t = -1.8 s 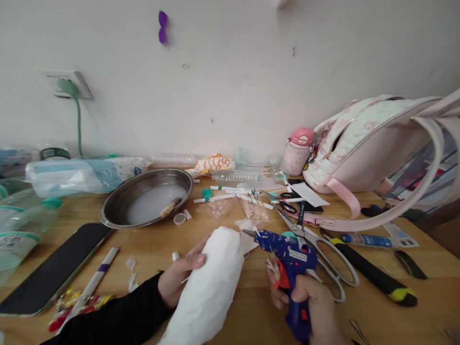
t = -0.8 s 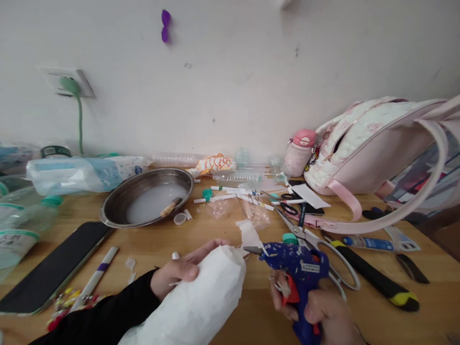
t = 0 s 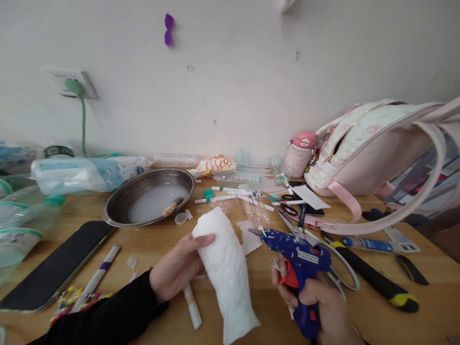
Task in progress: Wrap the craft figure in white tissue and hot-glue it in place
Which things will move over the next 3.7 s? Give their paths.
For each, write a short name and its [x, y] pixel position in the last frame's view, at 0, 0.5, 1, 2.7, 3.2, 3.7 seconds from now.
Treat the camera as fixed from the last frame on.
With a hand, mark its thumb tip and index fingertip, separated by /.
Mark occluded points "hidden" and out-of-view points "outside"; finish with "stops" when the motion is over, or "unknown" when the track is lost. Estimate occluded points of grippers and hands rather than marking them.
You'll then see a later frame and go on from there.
white tissue-wrapped fish figure: [226, 271] [226, 249] [237, 254] [216, 246] [214, 235] [215, 237]
blue hot glue gun: [298, 259] [291, 263] [299, 257] [287, 274] [284, 276] [281, 278]
white tissue strip: [249, 239] [246, 228] [219, 276] [236, 209] [242, 238] [244, 241]
left hand: [218, 234]/[226, 231] [216, 230]/[213, 218] [220, 236]/[214, 222] [196, 274]/[198, 232] [194, 259]/[194, 221] [195, 261]/[198, 224]
right hand: [300, 297]/[280, 275] [292, 306]/[277, 280] [296, 289]/[279, 268] [276, 311]/[267, 292] unknown

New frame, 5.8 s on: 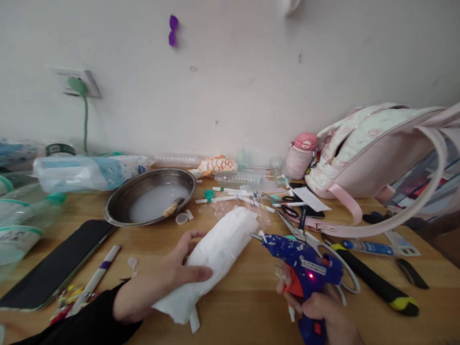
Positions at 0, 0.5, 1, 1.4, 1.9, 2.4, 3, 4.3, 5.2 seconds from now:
white tissue-wrapped fish figure: [212, 259] [216, 271] [218, 274] [218, 273] [219, 272] [219, 272] [221, 274] [221, 235] [222, 237]
blue hot glue gun: [303, 265] [286, 272] [285, 273] [287, 265] [294, 262] [296, 260] [304, 260] [323, 265] [323, 267]
white tissue strip: hidden [257, 234] [260, 236] [260, 234] hidden hidden [254, 273] [239, 193] [245, 197]
left hand: [214, 265]/[209, 237] [220, 281]/[216, 249] [221, 285]/[219, 251] [219, 287]/[215, 250] [220, 289]/[214, 248] [220, 289]/[211, 245] [219, 290]/[218, 245] [193, 251]/[189, 221] [193, 252]/[191, 222]
right hand: [300, 302]/[284, 283] [276, 307]/[271, 300] [278, 304]/[271, 294] [290, 309]/[273, 294] [293, 299]/[275, 282] [297, 299]/[280, 280] [301, 296]/[285, 276] [310, 295]/[303, 284] [304, 298]/[302, 298]

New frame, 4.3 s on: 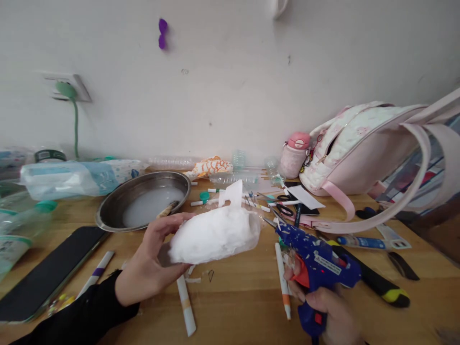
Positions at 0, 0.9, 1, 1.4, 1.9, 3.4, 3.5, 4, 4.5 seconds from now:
white tissue-wrapped fish figure: [216, 236] [217, 238] [216, 236] [213, 230] [211, 227] [216, 258] [216, 257] [217, 264] [219, 267]
blue hot glue gun: [316, 262] [315, 263] [315, 263] [312, 265] [310, 269] [304, 264] [303, 263] [302, 260] [310, 260]
white tissue strip: [233, 194] [238, 198] [237, 195] [231, 190] [228, 187] hidden hidden hidden [251, 259]
left hand: [187, 253]/[182, 223] [188, 255]/[184, 224] [188, 254]/[182, 224] [185, 249]/[179, 223] [186, 246]/[178, 219] [212, 279]/[202, 236] [212, 279]/[203, 237] [212, 283]/[204, 242] [210, 284]/[207, 243]
right hand: [304, 292]/[297, 281] [298, 294]/[296, 295] [297, 297]/[297, 297] [297, 300]/[297, 295] [296, 306]/[296, 298] [303, 302]/[289, 273] [301, 299]/[288, 272] [297, 296]/[286, 276] [303, 297]/[289, 277]

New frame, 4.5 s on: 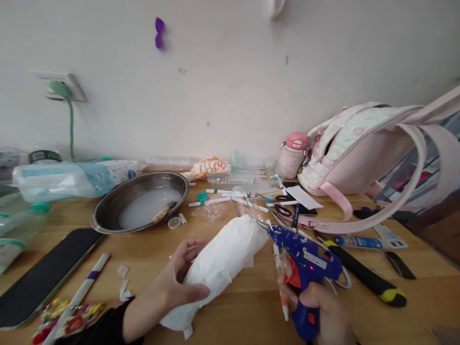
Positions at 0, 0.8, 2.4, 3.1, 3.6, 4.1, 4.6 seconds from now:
white tissue-wrapped fish figure: [216, 268] [213, 277] hidden hidden [207, 290] [209, 286] [214, 287]
blue hot glue gun: [307, 261] [307, 257] [304, 265] [311, 275] [306, 276] [305, 269] [313, 268]
white tissue strip: [249, 261] [256, 273] hidden hidden [243, 302] [252, 293] [261, 297]
left hand: [207, 287]/[204, 244] [198, 286]/[217, 252] unknown
right hand: [300, 298]/[286, 278] [303, 294]/[288, 274] [303, 306]/[285, 288] [305, 325]/[286, 299] [305, 328]/[286, 298] [298, 310]/[286, 292] [302, 305]/[292, 286]

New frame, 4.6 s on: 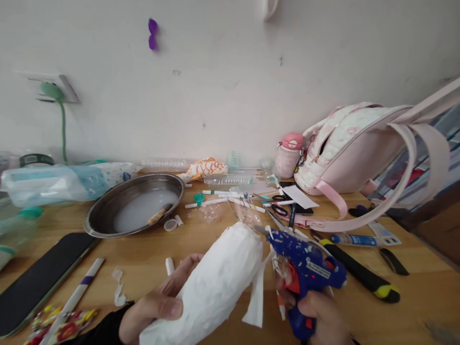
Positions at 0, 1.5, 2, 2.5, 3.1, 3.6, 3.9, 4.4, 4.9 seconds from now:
white tissue-wrapped fish figure: [210, 288] [205, 288] [201, 283] [201, 283] [206, 282] [193, 264] [182, 263] [193, 274] [204, 266]
blue hot glue gun: [309, 266] [296, 270] [300, 269] [293, 273] [301, 254] [308, 254] [311, 252] [285, 272] [287, 271]
white tissue strip: [257, 297] [249, 290] [248, 283] [251, 286] [263, 277] [268, 258] [274, 249] [260, 300] [260, 300]
left hand: [181, 316]/[210, 263] [184, 300]/[211, 264] [184, 292]/[207, 296] [183, 292]/[200, 306] [186, 299]/[205, 277] [179, 271]/[199, 274] [165, 265]/[206, 267] [179, 274]/[192, 300] [196, 269]/[193, 248]
right hand: [298, 304]/[288, 285] [289, 304]/[279, 288] [289, 308]/[276, 287] [287, 311]/[276, 302] [278, 260]/[273, 250] [278, 254]/[280, 247] [288, 247]/[290, 242] [269, 279]/[260, 277] [271, 280]/[261, 294]

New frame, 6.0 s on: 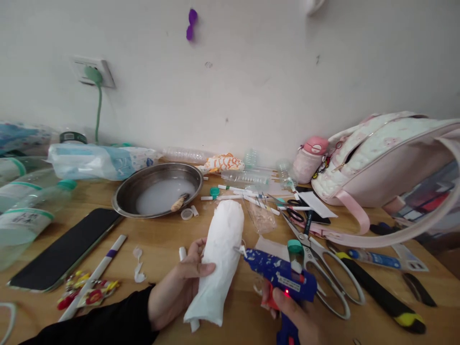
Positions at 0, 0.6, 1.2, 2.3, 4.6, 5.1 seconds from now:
white tissue-wrapped fish figure: [219, 259] [217, 263] [220, 231] hidden [195, 251] [199, 250]
blue hot glue gun: [285, 279] [288, 269] [315, 248] [297, 268] [250, 236] [250, 236]
left hand: [220, 267]/[214, 239] [218, 296]/[229, 255] [209, 263]/[208, 220] unknown
right hand: [276, 284]/[266, 293] [267, 280]/[268, 281] [298, 247]/[300, 247] [277, 275]/[272, 267] unknown

